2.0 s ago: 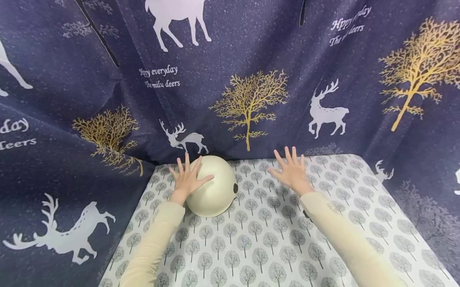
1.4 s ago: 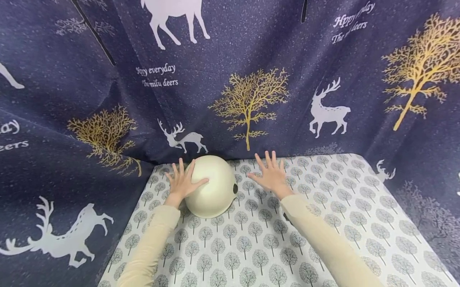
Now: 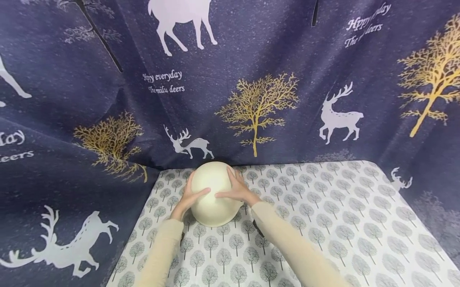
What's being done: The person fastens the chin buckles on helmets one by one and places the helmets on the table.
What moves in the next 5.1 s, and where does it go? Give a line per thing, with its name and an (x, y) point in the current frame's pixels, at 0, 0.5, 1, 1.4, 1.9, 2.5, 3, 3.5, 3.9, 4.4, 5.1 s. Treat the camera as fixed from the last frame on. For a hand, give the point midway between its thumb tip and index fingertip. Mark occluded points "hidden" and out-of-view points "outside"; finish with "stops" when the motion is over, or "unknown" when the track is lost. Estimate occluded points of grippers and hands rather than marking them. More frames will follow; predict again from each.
cream helmet with chin straps: (216, 194) (216, 193) (221, 195) (237, 198) (259, 204) (264, 206) (262, 207) (259, 208) (248, 202) (243, 193) (248, 191)
left hand: (201, 179) (200, 179) (206, 182) (223, 185) (244, 191) (249, 194) (239, 198) (235, 199) (225, 190) (226, 177) (234, 175)
right hand: (221, 180) (221, 181) (227, 183) (245, 185) (270, 192) (277, 195) (277, 194) (274, 195) (268, 188) (263, 181) (266, 178)

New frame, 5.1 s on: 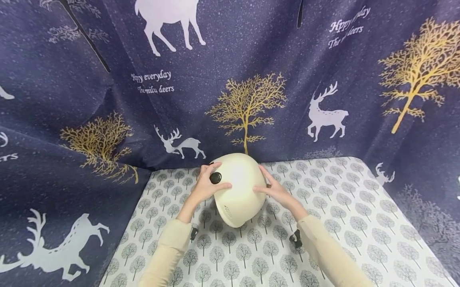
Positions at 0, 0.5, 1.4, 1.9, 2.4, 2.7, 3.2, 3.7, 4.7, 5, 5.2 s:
cream helmet with chin straps: (239, 189) (242, 188) (246, 188) (249, 187) (253, 187) (254, 187) (259, 187) (265, 189) (249, 185) stops
left hand: (225, 174) (230, 173) (235, 174) (238, 174) (244, 174) (246, 175) (253, 175) (258, 181) (241, 184) (235, 184) (229, 184)
right hand: (256, 176) (259, 173) (260, 169) (261, 168) (261, 167) (256, 168) (255, 168) (268, 169) (271, 174) (275, 179) (278, 180)

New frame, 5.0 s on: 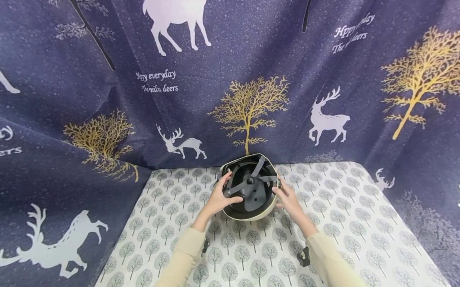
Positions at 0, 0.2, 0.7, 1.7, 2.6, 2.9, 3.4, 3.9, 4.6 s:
cream helmet with chin straps: (249, 187) (250, 187) (252, 188) (257, 191) stops
left hand: (236, 185) (230, 185) (226, 188) (232, 192) (229, 188) (227, 187) (226, 185) (222, 180) (223, 174)
right hand: (276, 181) (279, 182) (282, 184) (276, 171) (239, 186) (233, 189) (233, 193) (231, 204) (239, 208)

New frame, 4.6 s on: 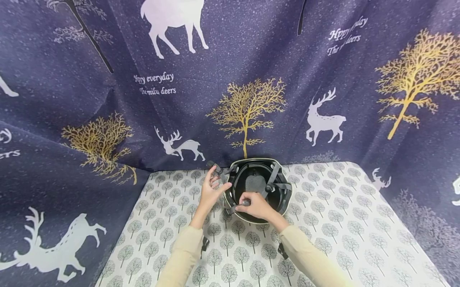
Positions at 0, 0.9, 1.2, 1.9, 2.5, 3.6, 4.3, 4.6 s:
left hand: (221, 175) (215, 168) (215, 168) (214, 169) (213, 169) (218, 170) (232, 174) (234, 175)
right hand: (237, 209) (237, 198) (236, 202) (233, 210) (237, 209) (240, 200) (245, 181) (245, 176)

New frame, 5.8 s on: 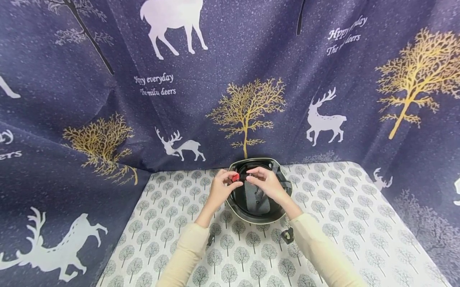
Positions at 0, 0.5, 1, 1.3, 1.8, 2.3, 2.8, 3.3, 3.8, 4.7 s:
cream helmet with chin straps: (258, 191) (258, 191) (259, 190) (258, 190) (259, 190) (257, 190) (258, 190) (257, 191) (249, 192) (246, 192)
left hand: (240, 179) (243, 181) (249, 184) (248, 182) (245, 179) (236, 181) (233, 184) (232, 189) (222, 191) (221, 185)
right hand: (247, 176) (247, 179) (250, 178) (248, 177) (249, 178) (266, 177) (279, 179) (283, 183) (275, 187) (262, 185)

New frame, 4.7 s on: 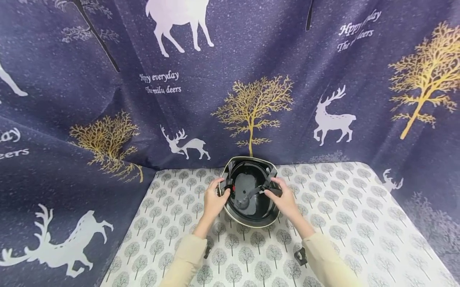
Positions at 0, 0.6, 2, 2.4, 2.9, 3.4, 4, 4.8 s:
cream helmet with chin straps: (251, 192) (255, 190) (262, 187) (263, 186) (266, 186) (266, 186) (252, 185) (245, 185)
left hand: (226, 185) (233, 183) (243, 181) (242, 183) (246, 186) (247, 186) (235, 188) (236, 183)
right hand: (268, 185) (245, 203) (249, 200) (253, 197) (262, 195) (262, 192) (251, 192) (252, 191)

